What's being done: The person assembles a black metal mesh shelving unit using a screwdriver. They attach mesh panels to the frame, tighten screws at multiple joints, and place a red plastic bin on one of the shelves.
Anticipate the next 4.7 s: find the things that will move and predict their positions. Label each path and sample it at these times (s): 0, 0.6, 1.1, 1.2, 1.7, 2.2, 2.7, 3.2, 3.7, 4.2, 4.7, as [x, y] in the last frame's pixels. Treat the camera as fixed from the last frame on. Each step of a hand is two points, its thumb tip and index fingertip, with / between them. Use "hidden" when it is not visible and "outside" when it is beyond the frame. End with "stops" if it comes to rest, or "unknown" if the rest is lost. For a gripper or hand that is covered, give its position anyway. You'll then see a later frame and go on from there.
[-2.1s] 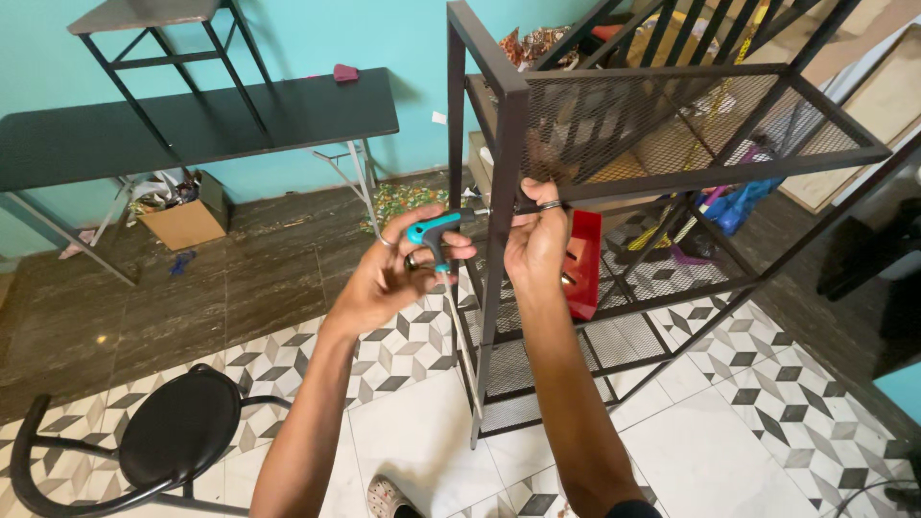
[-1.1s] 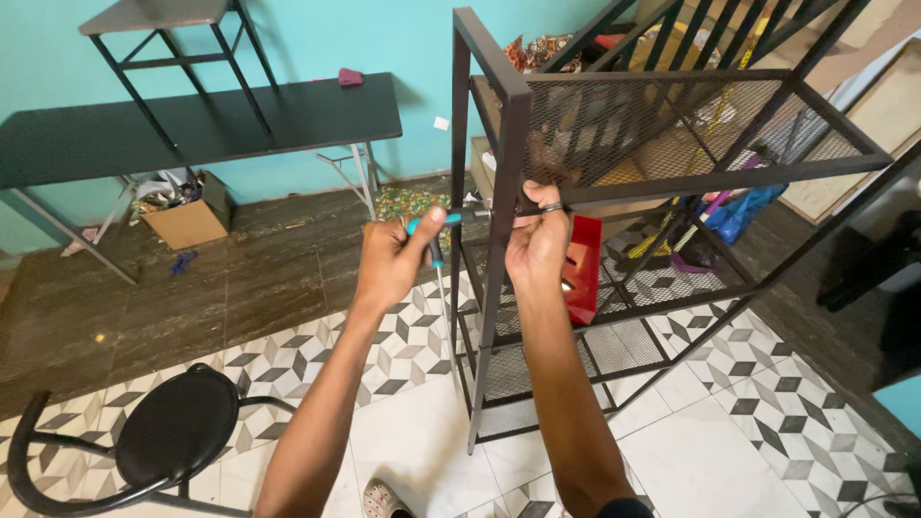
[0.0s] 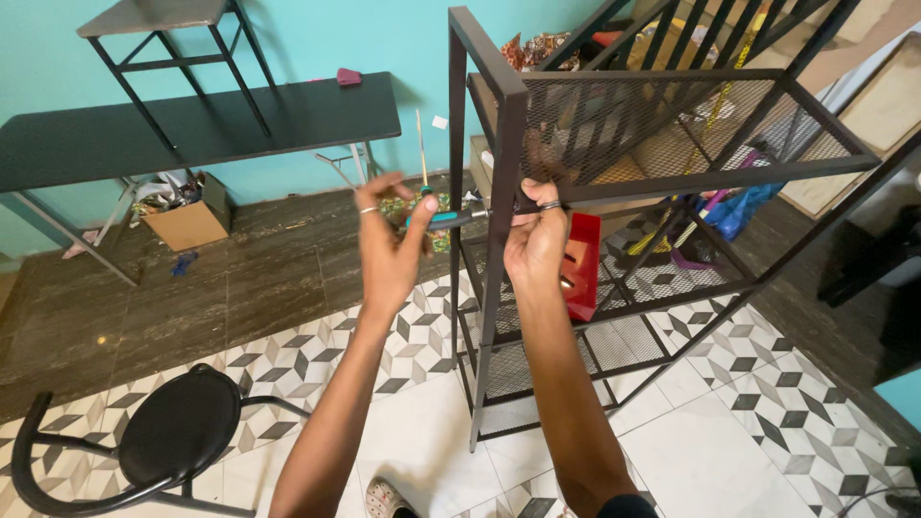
teal and black T-handle hex key: [432, 216] [433, 230] [424, 215] [428, 218] [426, 233] [411, 239] [440, 251] [451, 251] [445, 254] [439, 330] [426, 384]
black mesh shelf panel: [685, 131] [685, 132] [685, 131] [686, 132] [681, 131] [686, 125] [665, 142] [650, 176] [641, 199] [649, 247] [638, 285]
left hand: [430, 204]/[414, 193] [428, 228]/[435, 212] [431, 208]/[425, 197] [431, 202]/[412, 176] [414, 206]/[419, 243] [395, 221]/[401, 240] [477, 236]/[461, 206] [477, 217]/[475, 207] [454, 209]/[459, 204] [444, 286]/[444, 278] [426, 349]/[430, 349]
right hand: [535, 187]/[534, 186] [535, 184]/[534, 186] [534, 183]/[525, 181] [533, 187]/[518, 182] [539, 180]/[529, 182] [542, 184]/[517, 173] [551, 184]/[534, 182] [577, 211]/[572, 206] [595, 240]/[588, 232] [606, 316]/[600, 302] [585, 372]/[581, 354]

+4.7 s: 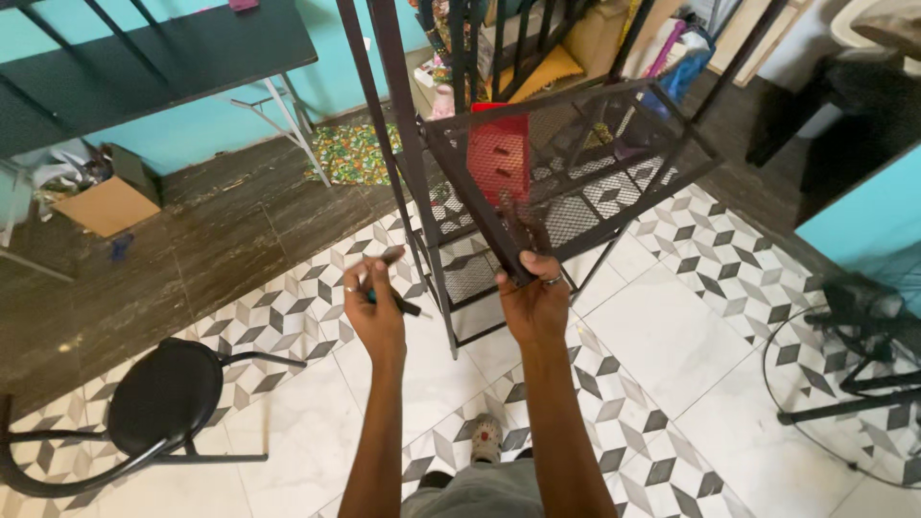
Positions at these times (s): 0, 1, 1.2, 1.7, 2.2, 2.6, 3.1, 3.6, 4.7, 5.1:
teal and black T-handle hex key: [386, 296] outside outside outside [589, 436] [603, 398] [602, 380] [591, 383] [569, 291] [508, 122]
black mesh shelf panel: [573, 170] outside outside outside [719, 345] [690, 319] [664, 305] [645, 244] stops
left hand: [379, 264]/[383, 264] outside outside outside [591, 415]/[588, 414] [605, 381]/[601, 385] [602, 367]/[601, 371] [589, 370]/[585, 371] [570, 266]/[561, 266] [526, 76]/[498, 78]
right hand: [530, 256]/[524, 240] outside outside outside [671, 423]/[660, 414] [660, 387]/[661, 375] [647, 356]/[646, 346] [634, 401]/[623, 384] [606, 361]/[591, 346] [616, 344]/[592, 325]

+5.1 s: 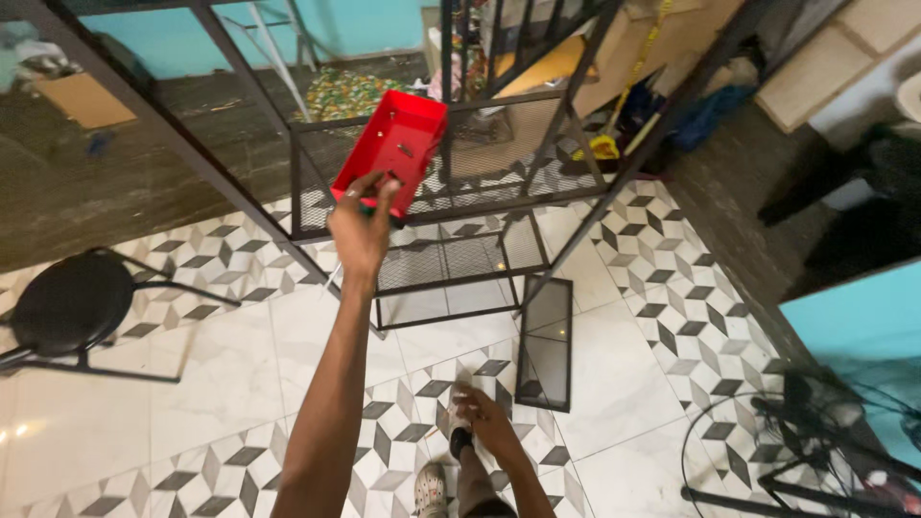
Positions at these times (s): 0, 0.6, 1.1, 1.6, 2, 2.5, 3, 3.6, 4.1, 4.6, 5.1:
teal and black T-handle hex key: [371, 214] [388, 258] [406, 367] [391, 393] [381, 381] [362, 407] [339, 381] [226, 305] [225, 274] stops
red plastic bin: [393, 151] [401, 166] [455, 261] [468, 326] [448, 303] [431, 269] [426, 274] [421, 282] stops
left hand: [395, 181]/[378, 173] [416, 234]/[402, 233] [432, 356]/[422, 340] [416, 392]/[417, 355] [399, 368]/[389, 359] [378, 389]/[368, 390] [352, 372]/[337, 365] [244, 296]/[243, 291] [243, 278]/[249, 265] [237, 273]/[234, 259] [238, 274]/[234, 261]
right hand: [466, 415]/[456, 390] [450, 303]/[445, 291] [506, 281]/[504, 266] [498, 357]/[517, 350] [471, 309]/[490, 302] [451, 258]/[451, 254] [444, 292]/[445, 286] [283, 295]/[297, 274] [283, 283]/[300, 266] stops

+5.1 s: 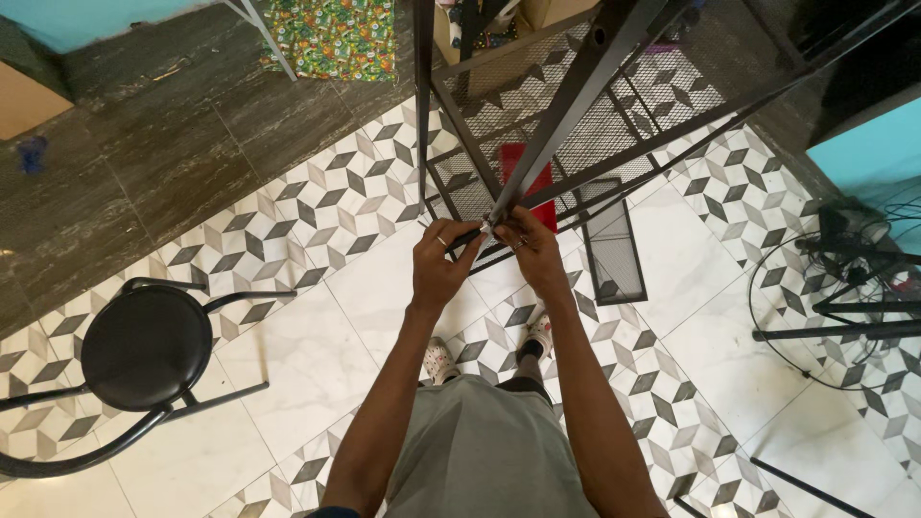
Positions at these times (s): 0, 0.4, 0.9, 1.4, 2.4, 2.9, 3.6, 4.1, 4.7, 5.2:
left hand: [482, 237]/[476, 225] [482, 240]/[476, 224] [482, 239]/[477, 229] [460, 246]/[447, 239] [465, 234]/[450, 248] [452, 260]/[453, 243] [477, 240]/[452, 238] [478, 238]/[449, 216] [465, 243]/[449, 228] [465, 267]/[459, 236]
right hand: [500, 231]/[501, 209] [500, 226]/[499, 217] [502, 228]/[498, 215] [498, 229]/[493, 217] [503, 224]/[496, 213] [504, 228]/[498, 215] [504, 229]/[498, 218] [504, 230]/[500, 214] [502, 232]/[547, 197] [504, 230]/[553, 192]

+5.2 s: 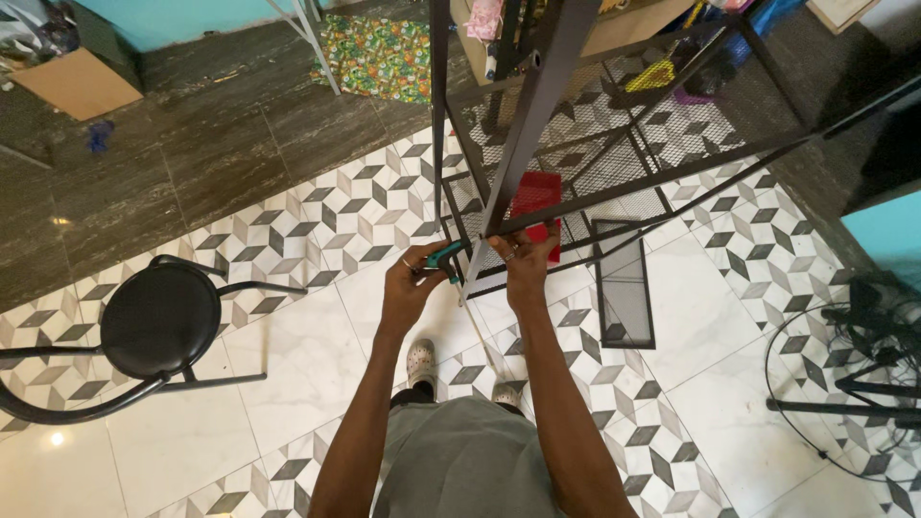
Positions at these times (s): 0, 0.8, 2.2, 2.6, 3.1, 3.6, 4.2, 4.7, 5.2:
left hand: [447, 273]/[445, 243] [459, 260]/[447, 236] [447, 259]/[442, 243] [452, 257]/[446, 241] [442, 274]/[448, 243] [445, 250]/[444, 254] [449, 241]/[430, 230] [440, 242]/[437, 234] [443, 264]/[443, 238]
right hand: [490, 243]/[543, 213] [488, 243]/[527, 207] [488, 243]/[514, 214] stops

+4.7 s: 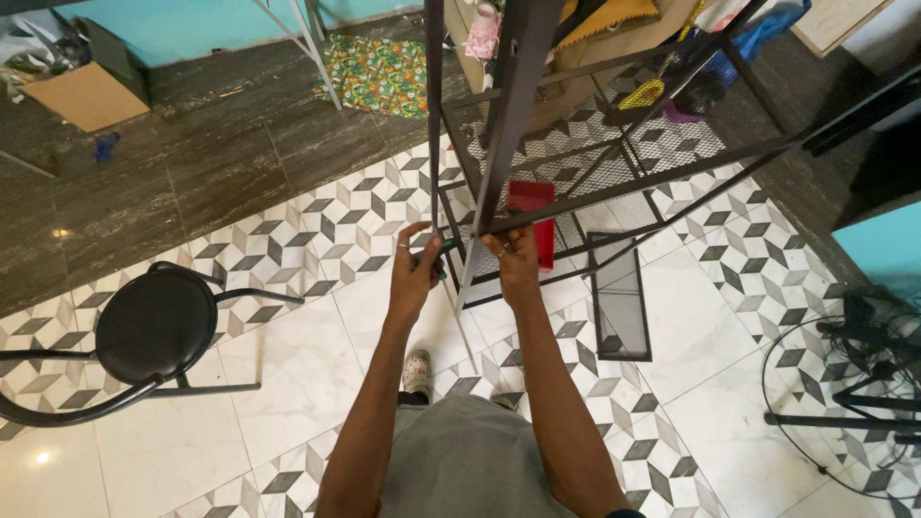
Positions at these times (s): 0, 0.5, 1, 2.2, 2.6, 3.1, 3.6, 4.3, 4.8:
left hand: [433, 243]/[431, 236] [436, 264]/[436, 239] [435, 238]/[427, 233] [439, 268]/[438, 237] [432, 230]/[434, 240] [437, 243]/[440, 268] [439, 280]/[437, 239] [433, 230]/[423, 228] [426, 242]/[438, 239]

